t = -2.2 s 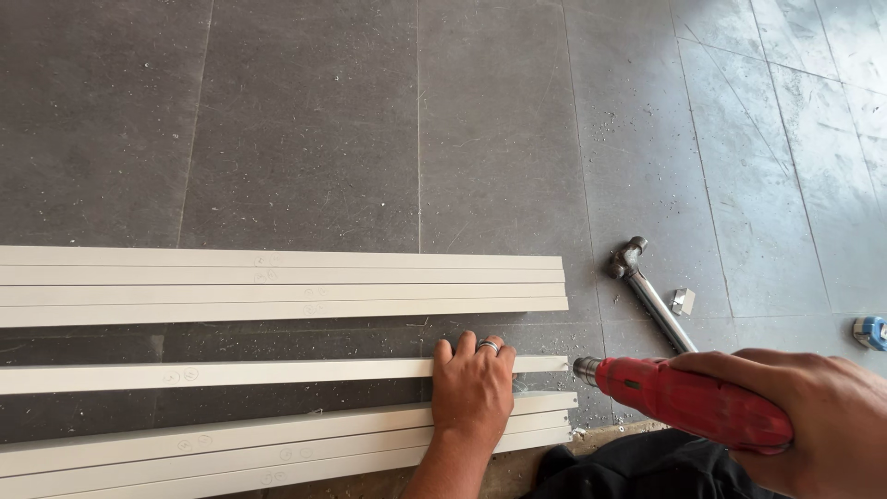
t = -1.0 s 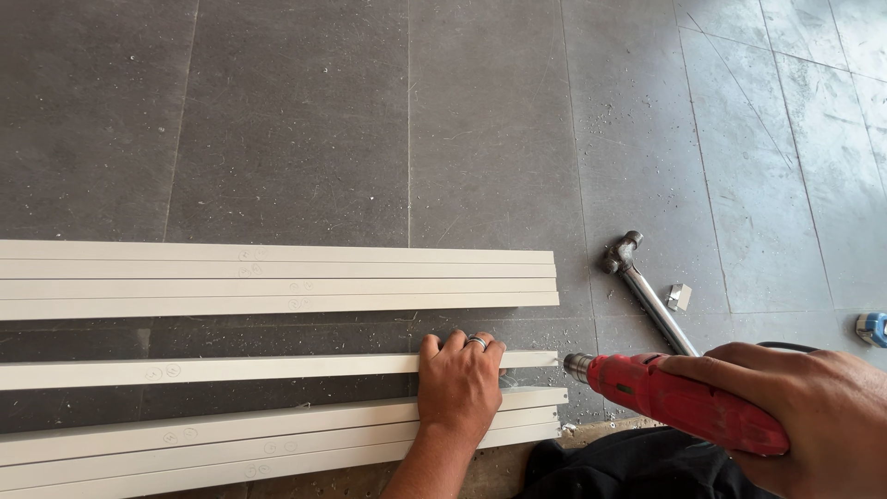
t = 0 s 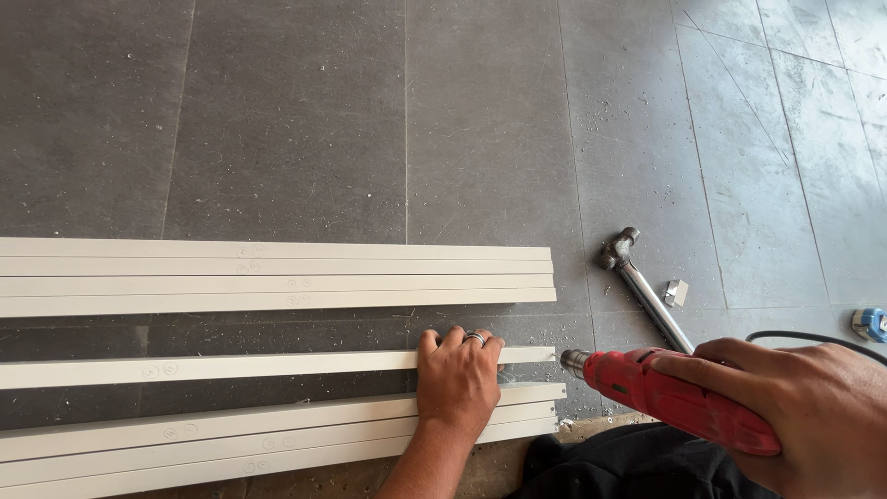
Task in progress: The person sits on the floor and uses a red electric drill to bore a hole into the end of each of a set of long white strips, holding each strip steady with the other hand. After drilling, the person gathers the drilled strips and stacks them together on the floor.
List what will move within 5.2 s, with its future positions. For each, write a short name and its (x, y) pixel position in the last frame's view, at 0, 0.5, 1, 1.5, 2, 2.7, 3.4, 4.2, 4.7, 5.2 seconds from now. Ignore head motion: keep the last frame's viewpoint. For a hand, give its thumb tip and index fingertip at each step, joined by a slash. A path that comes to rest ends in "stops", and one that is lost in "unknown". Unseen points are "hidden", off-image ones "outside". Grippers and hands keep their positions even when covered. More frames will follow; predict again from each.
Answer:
red electric drill: (674, 396) (674, 395) (674, 398) (672, 396) (668, 388) (666, 386) (655, 372) (745, 356) (681, 403) (659, 393)
long white strip: (277, 365) (278, 366) (277, 367) (277, 365) (276, 369) (270, 366) (270, 368) (273, 361) (264, 367) (271, 390)
left hand: (490, 359)/(490, 352) (489, 359)/(491, 353) (490, 360)/(491, 350) (486, 360)/(492, 349) (488, 359)/(491, 348) (488, 353)/(490, 350) (487, 354)/(487, 353) (489, 355)/(483, 337) (434, 437)/(440, 334) (436, 325)/(416, 280)
right hand: (737, 445)/(655, 352) (748, 444)/(661, 354) (745, 446)/(662, 363) (746, 445)/(658, 366) (734, 435)/(651, 347) (727, 435)/(645, 346) (734, 417)/(638, 342) (785, 412)/(734, 306) (680, 453)/(698, 406) (661, 438)/(670, 386)

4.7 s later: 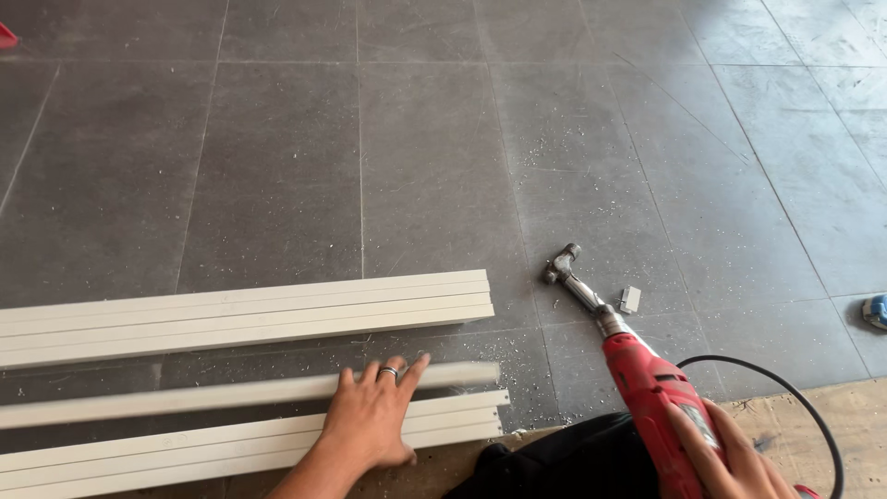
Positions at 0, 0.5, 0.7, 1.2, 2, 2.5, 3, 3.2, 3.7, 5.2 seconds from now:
red electric drill: (665, 413) (637, 404) (635, 402) (645, 403) (604, 384) (611, 384) (584, 372) (531, 332) (493, 321) (599, 359)
long white strip: (249, 394) (250, 413) stops
long white strip: (249, 334) (249, 334) (254, 335) (246, 369) (245, 367) (245, 368) (243, 367) (243, 366) (248, 368) (241, 372)
left hand: (413, 460)/(416, 362) (409, 353)/(388, 315) (392, 334)/(377, 308) (389, 383)/(382, 348) (445, 377)/(447, 360) (445, 378)/(447, 359) (446, 376)/(447, 359) (442, 371)/(444, 354) (437, 368)/(438, 347) (459, 376)/(457, 374)
right hand: (674, 467)/(680, 413) (648, 451)/(646, 394) (648, 455)/(648, 401) (656, 443)/(658, 397) (614, 427)/(627, 359) (620, 426)/(634, 357) (612, 420)/(603, 344) (569, 346)/(524, 322) (536, 329)/(488, 311) (651, 388)/(589, 332)

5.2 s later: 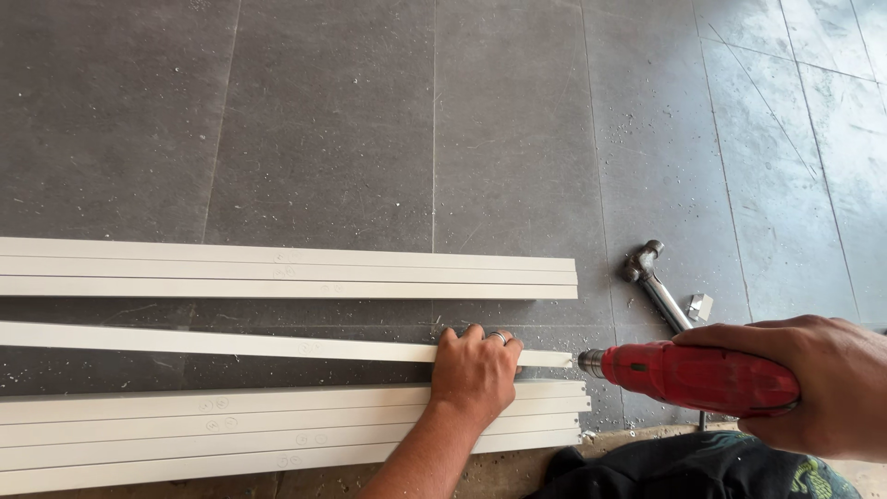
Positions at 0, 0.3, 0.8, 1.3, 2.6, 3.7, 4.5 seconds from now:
red electric drill: (690, 376) (697, 379) (692, 383) (690, 388) (689, 406) (692, 394) (704, 372)
right hand: (756, 419)/(678, 345) (757, 426)/(681, 344) (756, 430)/(681, 353) (763, 432)/(680, 352) (753, 454)/(669, 362) (796, 445)/(670, 374) (776, 409)/(672, 338)

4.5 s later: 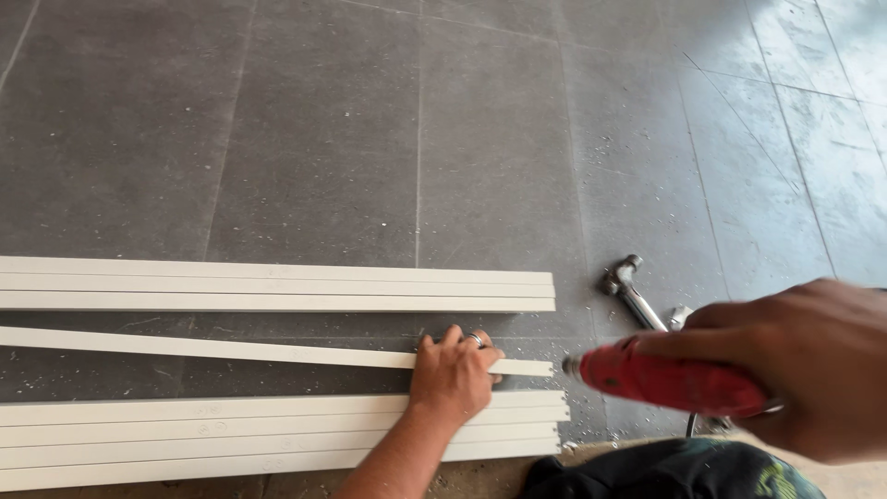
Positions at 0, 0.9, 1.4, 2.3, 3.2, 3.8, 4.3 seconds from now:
red electric drill: (672, 377) (689, 418) (673, 414) (689, 413) (667, 390) (655, 375) (590, 326)
long white strip: (277, 352) (298, 391) stops
long white strip: (277, 301) (277, 301) (290, 303) (300, 340) (287, 337) (288, 336) (310, 337)
left hand: (497, 375)/(494, 357) (423, 463)/(425, 357) (426, 310)/(409, 289) (471, 362)/(470, 345) (480, 361)/(477, 343) (478, 360)/(477, 341) (473, 353)/(468, 332)
right hand: (739, 411)/(643, 346) (686, 467)/(704, 410) (674, 465)/(687, 410) (709, 460)/(713, 391) (685, 438)/(691, 373) (682, 415)/(644, 353) (659, 315)/(557, 305)

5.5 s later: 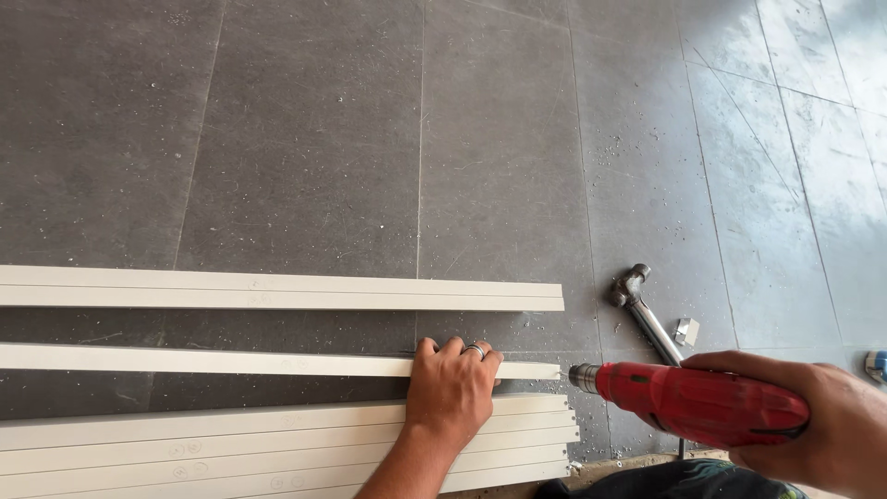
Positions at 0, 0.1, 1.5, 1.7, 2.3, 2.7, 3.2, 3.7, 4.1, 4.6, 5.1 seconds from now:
red electric drill: (693, 401) (694, 402) (677, 400) (677, 399) (679, 403) (677, 405) (676, 407) (673, 409) (675, 411) (674, 405) (669, 395)
right hand: (727, 458)/(682, 368) (728, 456)/(683, 368) (719, 457)/(671, 367) (717, 456)/(669, 367) (726, 458)/(671, 368) (735, 458)/(665, 369) (728, 457)/(656, 366) (737, 455)/(655, 366) (746, 463)/(662, 372) (734, 446)/(653, 372) (723, 446)/(644, 358)

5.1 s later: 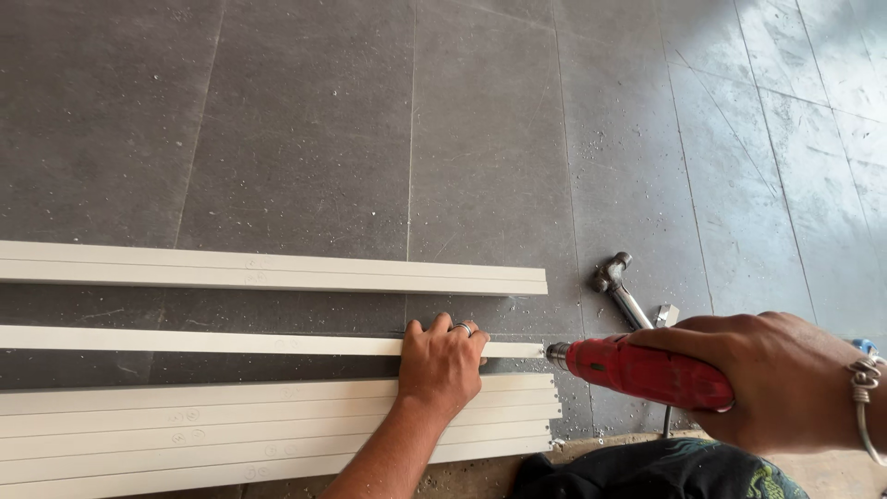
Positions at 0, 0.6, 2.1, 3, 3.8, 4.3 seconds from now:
red electric drill: (644, 370) (637, 365) (705, 426) (642, 403) (649, 373) (647, 372)
long white strip: (272, 344) (265, 342) (262, 363) stops
long white strip: (273, 279) (273, 279) (273, 279) (286, 306) (268, 317) (261, 317)
left hand: (476, 355)/(474, 346) (500, 355)/(478, 337) (483, 365)/(462, 346) (400, 319)/(375, 292) (464, 345)/(455, 319) (468, 344)/(457, 323)
right hand: (692, 416)/(621, 337) (690, 413)/(625, 335) (706, 459)/(732, 422) (656, 440)/(661, 410) (669, 399)/(677, 352) (662, 397)/(672, 353)

